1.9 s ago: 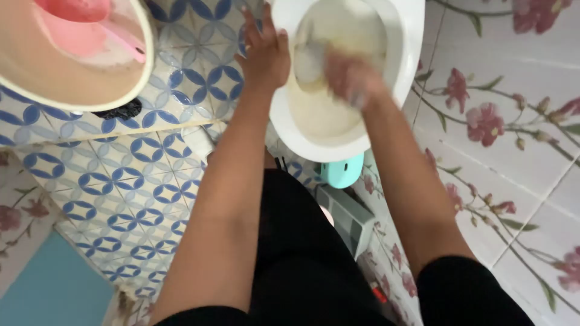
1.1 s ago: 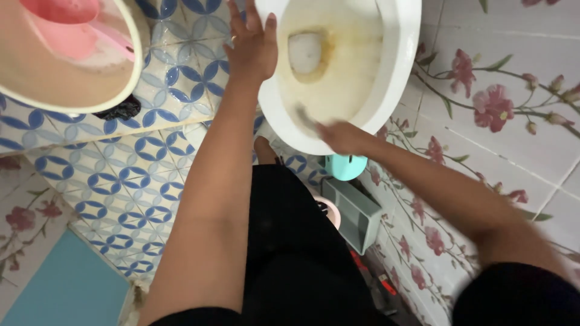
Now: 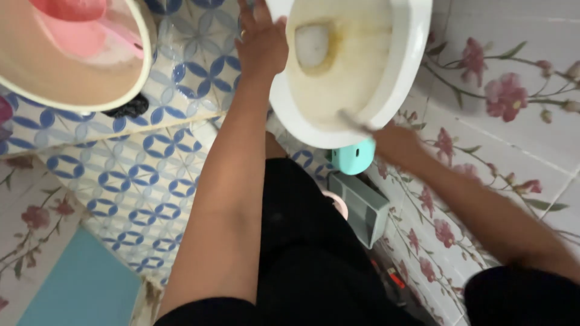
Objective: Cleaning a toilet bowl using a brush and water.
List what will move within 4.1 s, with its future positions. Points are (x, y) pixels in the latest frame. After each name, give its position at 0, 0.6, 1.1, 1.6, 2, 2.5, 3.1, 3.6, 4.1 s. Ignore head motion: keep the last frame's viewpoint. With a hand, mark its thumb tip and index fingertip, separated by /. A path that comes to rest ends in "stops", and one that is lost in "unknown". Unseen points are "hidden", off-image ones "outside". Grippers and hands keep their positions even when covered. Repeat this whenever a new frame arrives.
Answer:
small grey-white scrub brush: (355, 122) (334, 134) (203, 111) hidden hidden hidden hidden (173, 52) (173, 52)
pink water dipper: (74, 20) (74, 20) (74, 20) (74, 20) (66, 11) (80, 3) (71, 80) (292, 176) (279, 122)
cream plastic bucket: (65, 43) (65, 43) (65, 43) (65, 43) (46, 19) (4, 9) outside outside outside
left hand: (282, 20)/outside (270, 37)/(247, 6) (156, 152)/(148, 144) (59, 97)/(73, 95) (52, 87)/(74, 98) (64, 97)/(67, 100) (73, 109)/(78, 116) (161, 161)/(166, 161) (157, 164)/(163, 163)
right hand: (396, 135)/(389, 125) (345, 161)/(344, 141) (228, 131)/(219, 111) (52, 18)/outside (58, 24)/(65, 25) (53, 44)/(68, 24) (98, 156)/(99, 122) (295, 234)/(296, 217) (298, 169)/(304, 180)

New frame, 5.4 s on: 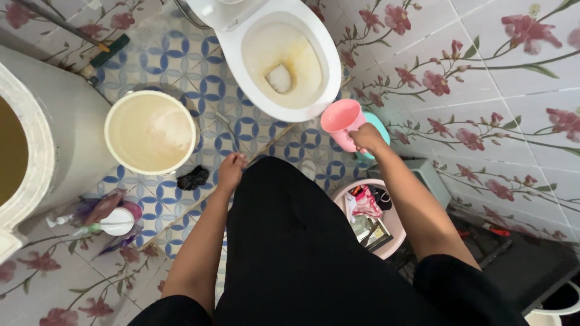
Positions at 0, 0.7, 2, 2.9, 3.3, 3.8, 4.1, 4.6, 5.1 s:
pink water dipper: (344, 123) (335, 84) (327, 51) (181, 32) stops
red long-handled toilet brush: (498, 232) (498, 232) (498, 232) (498, 232) (498, 232) (498, 232) (498, 232) (423, 129) (441, 125)
left hand: (242, 155)/(245, 156) (256, 120)/(259, 123) (279, 120)/(280, 121) (130, 170)/(144, 167) (221, 140)/(226, 143) (324, 109)/(323, 113) (350, 105)/(350, 109) (367, 101)/(366, 104) (364, 99)/(360, 102)
right hand: (348, 134)/(355, 143) (337, 102)/(345, 99) (349, 90)/(345, 66) (164, 180)/(164, 163) (289, 186)/(291, 178) (369, 154)/(372, 150) (400, 131)/(406, 132) (382, 128)/(386, 131) (402, 118)/(401, 121)

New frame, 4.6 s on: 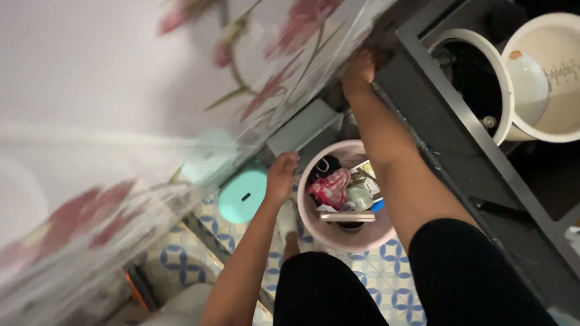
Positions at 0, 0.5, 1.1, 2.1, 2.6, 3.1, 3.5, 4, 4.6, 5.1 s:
red long-handled toilet brush: (379, 58) (378, 34) hidden (192, 321) outside (155, 244) (166, 228) (158, 228) (154, 225) (153, 225)
left hand: (290, 159)/(296, 156) (286, 160)/(292, 158) (270, 165)/(275, 161) (246, 238)/(268, 238) (205, 240)/(208, 230) (198, 250)/(189, 264) (189, 249)/(177, 274) (187, 250)/(175, 272) stops
right hand: (353, 62)/(362, 50) (348, 14)/(353, 11) (342, 34)/(345, 32) (240, 295)/(240, 283) (184, 294)/(157, 287) (183, 225)/(175, 214) (181, 212)/(176, 207) (166, 216)/(163, 207) (159, 209)/(158, 204) (152, 209)/(151, 204)

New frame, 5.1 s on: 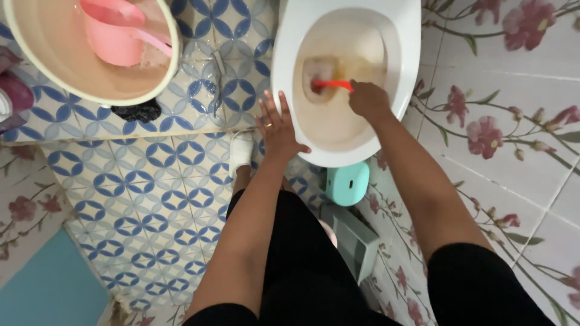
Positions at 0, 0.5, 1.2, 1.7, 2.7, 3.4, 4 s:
red long-handled toilet brush: (337, 84) (331, 88) (331, 85) (326, 93) (336, 96) (333, 81) (331, 84)
right hand: (352, 95)/(352, 83) (343, 101)/(342, 88) (344, 95)/(339, 85) (337, 102)/(333, 89) (353, 103)/(352, 87) (346, 86)/(347, 89) (341, 98)/(337, 85)

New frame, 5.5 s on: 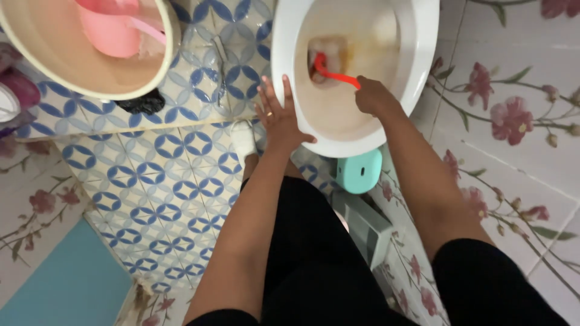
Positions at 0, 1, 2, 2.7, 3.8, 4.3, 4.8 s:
right hand: (359, 90)/(360, 78) (351, 95)/(352, 88) (362, 91)/(360, 80) (355, 84)/(348, 68) (350, 101)/(345, 90) (353, 100)/(350, 91) (358, 101)/(351, 89)

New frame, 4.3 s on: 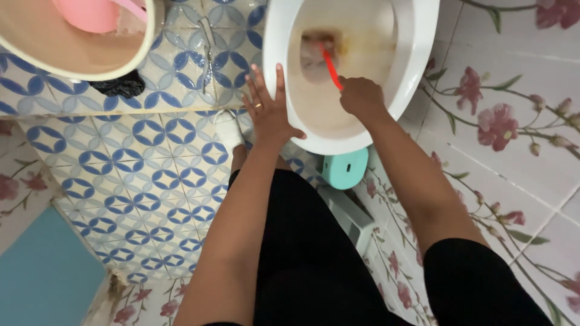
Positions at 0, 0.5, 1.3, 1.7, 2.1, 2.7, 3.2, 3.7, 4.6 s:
red long-handled toilet brush: (331, 69) (335, 72) (337, 65) (347, 61) (353, 60) (355, 53) (358, 58) (338, 88) (338, 62)
left hand: (306, 138)/(278, 66) (306, 139)/(278, 66) (306, 140)/(280, 66) (306, 139)/(279, 64) (306, 139)/(279, 63) (306, 137)/(278, 61) (307, 138)/(278, 64) (272, 79)/(243, 52) (268, 76)/(240, 53)
right hand: (345, 95)/(342, 85) (350, 97)/(344, 84) (355, 87)/(348, 77) (375, 85)/(361, 71) (386, 77)/(371, 68) (388, 73)/(373, 64) (384, 80)/(375, 71) (355, 117)/(352, 104) (365, 86)/(358, 79)

